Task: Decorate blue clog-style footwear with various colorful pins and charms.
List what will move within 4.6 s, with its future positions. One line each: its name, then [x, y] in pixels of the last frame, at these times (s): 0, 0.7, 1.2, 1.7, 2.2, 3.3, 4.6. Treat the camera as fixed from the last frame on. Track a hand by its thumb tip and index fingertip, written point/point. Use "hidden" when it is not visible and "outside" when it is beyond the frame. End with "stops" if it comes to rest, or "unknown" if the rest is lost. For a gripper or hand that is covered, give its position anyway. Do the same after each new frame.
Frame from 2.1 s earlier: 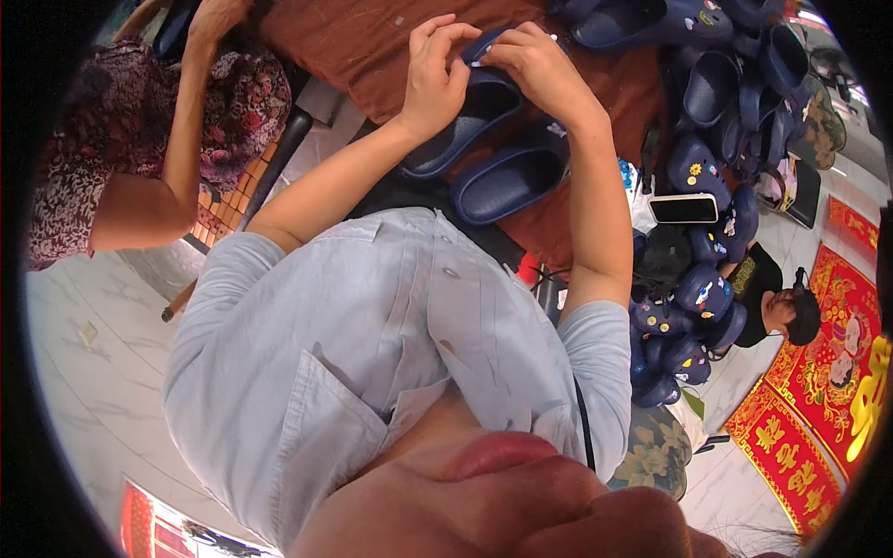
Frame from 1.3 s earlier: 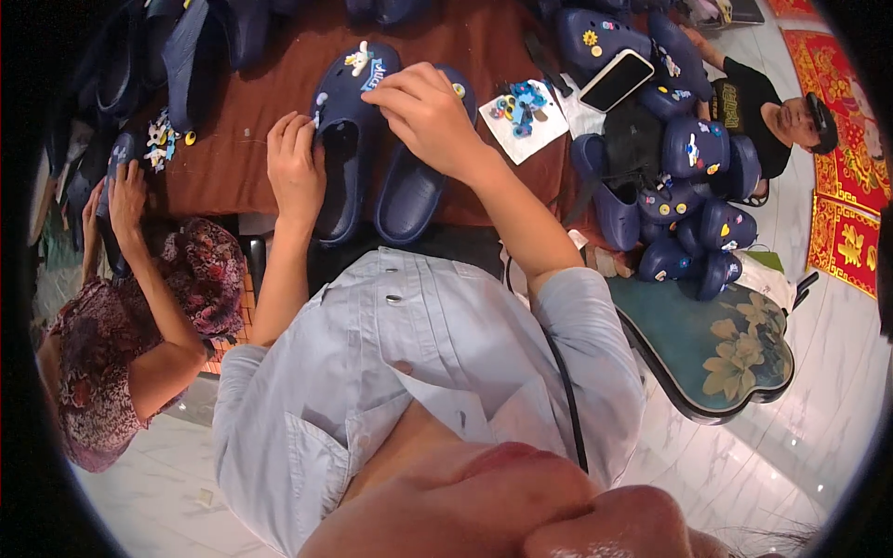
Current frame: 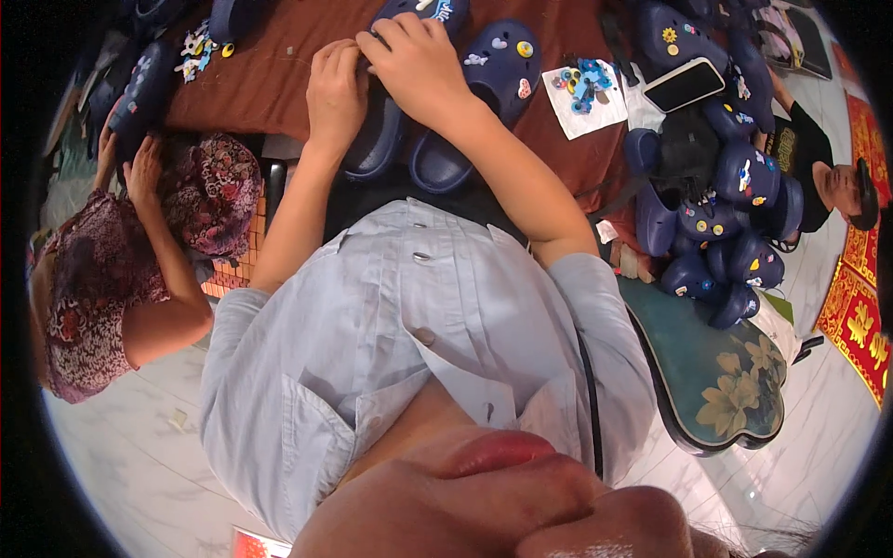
navy clog with blue lettering charm: [386, 98] [393, 79] [393, 79] [393, 79] [393, 79] [393, 79] [385, 63]
small blue charm: hidden hidden hidden [586, 104] [521, 101] hidden hidden
left hand: [360, 68]/[362, 47] [360, 68]/[367, 38] [358, 73]/[365, 42] [361, 70]/[367, 41] [362, 70]/[366, 41] [361, 69]/[366, 40] [439, 120]/[442, 82]
right hand: [377, 64]/[373, 48] [596, 111]/[604, 99] [585, 117]/[591, 115] [580, 116]/[590, 105] [519, 112]/[527, 102] [510, 122]/[509, 103] [526, 115]/[524, 106]

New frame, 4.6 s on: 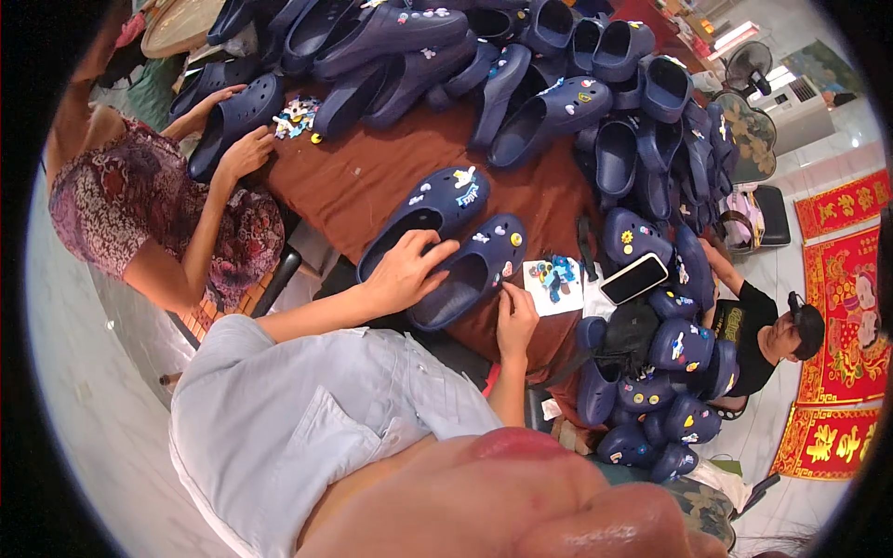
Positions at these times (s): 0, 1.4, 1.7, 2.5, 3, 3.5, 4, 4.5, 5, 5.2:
navy clog with blue lettering charm: [423, 216] [505, 55] [493, 34] hidden hidden hidden hidden hidden hidden hidden
navy clog with heart and yellow round charms: [470, 269] [553, 43] [538, 51] hidden hidden hidden hidden hidden hidden hidden
navy clog with two yellow round charms: hidden hidden hidden hidden hidden [543, 80] [431, 205] stops
navy clog with blue flower charm: hidden hidden hidden hidden hidden [521, 177] [463, 264] stops
blue cartoon charm: hidden hidden hidden hidden hidden [585, 162] [504, 256] [497, 271] stops
white long-eared puppy charm: hidden hidden hidden hidden hidden [599, 132] [508, 219] stops
blue flower charm: hidden hidden hidden hidden hidden [564, 154] [489, 216] stops
round yellow charm: hidden hidden hidden hidden hidden [556, 80] [461, 190] stops
round yellow charm: hidden hidden hidden hidden hidden [534, 61] [434, 174] stops
left hand: [442, 276]/[456, 246] [551, 6]/[546, 2] [538, 31]/[534, 15] [658, 75]/[653, 50] [672, 20]/[666, 16] [525, 121]/[546, 112] [451, 246]/[466, 218] [448, 251]/[468, 224] stops
right hand: [505, 294]/[505, 286] [487, 305]/[490, 296] [484, 307]/[485, 299] [473, 308]/[477, 300] [476, 305]/[478, 298] [485, 298]/[486, 292] [500, 286]/[505, 275] [508, 251]/[518, 258] [523, 266]/[517, 264] [502, 260]/[509, 269]

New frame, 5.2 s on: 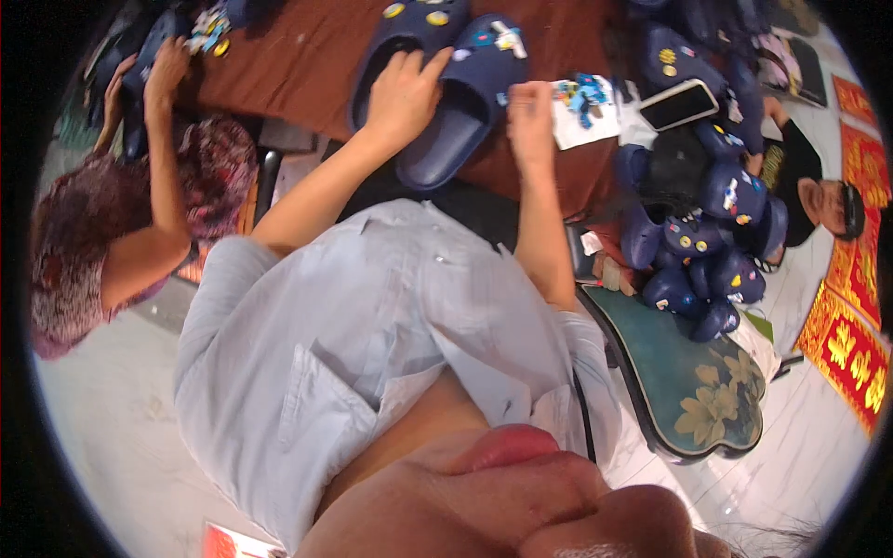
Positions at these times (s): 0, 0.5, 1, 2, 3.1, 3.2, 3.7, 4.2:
right hand: [505, 84]/[515, 92] [504, 93]/[506, 87] [585, 89]/[583, 85] [502, 41]/[517, 23] [623, 127]/[620, 123] [621, 127]/[618, 125] [596, 105]/[602, 98] [482, 53]/[476, 40]

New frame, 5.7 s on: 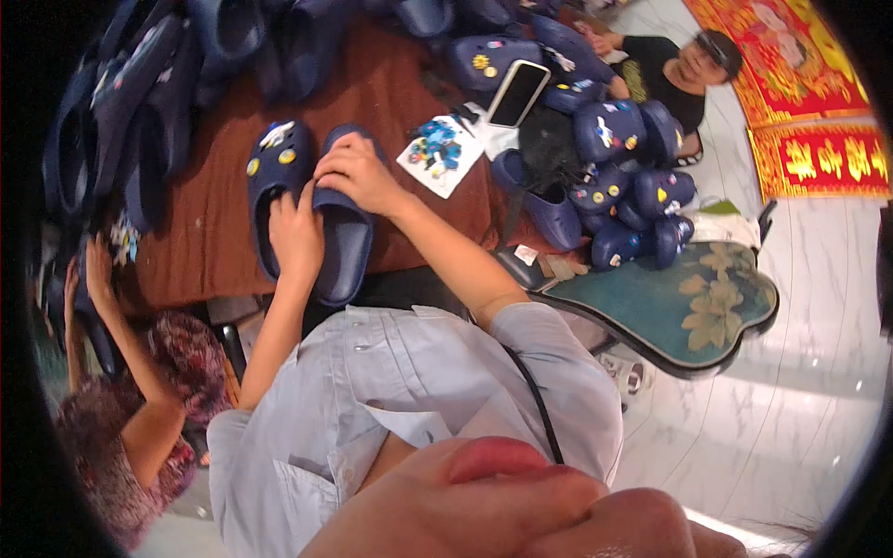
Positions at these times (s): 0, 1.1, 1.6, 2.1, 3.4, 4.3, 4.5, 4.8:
white puppy charm with blue hat: [276, 135] [277, 129] [277, 129] [277, 129] [279, 132] [440, 140] hidden hidden
left hand: [315, 215]/[310, 182] [293, 226]/[280, 180] [327, 256]/[326, 212] [272, 205]/[272, 172] [269, 212]/[265, 174] [274, 147]/[247, 155] [271, 152]/[254, 163] [262, 151]/[252, 162]
right hand: [321, 189]/[320, 181] [416, 155]/[418, 139] [411, 219]/[402, 142] [617, 155]/[680, 152] [281, 133]/[275, 123] [437, 144]/[440, 132] [363, 140]/[380, 124] [271, 151]/[298, 127]

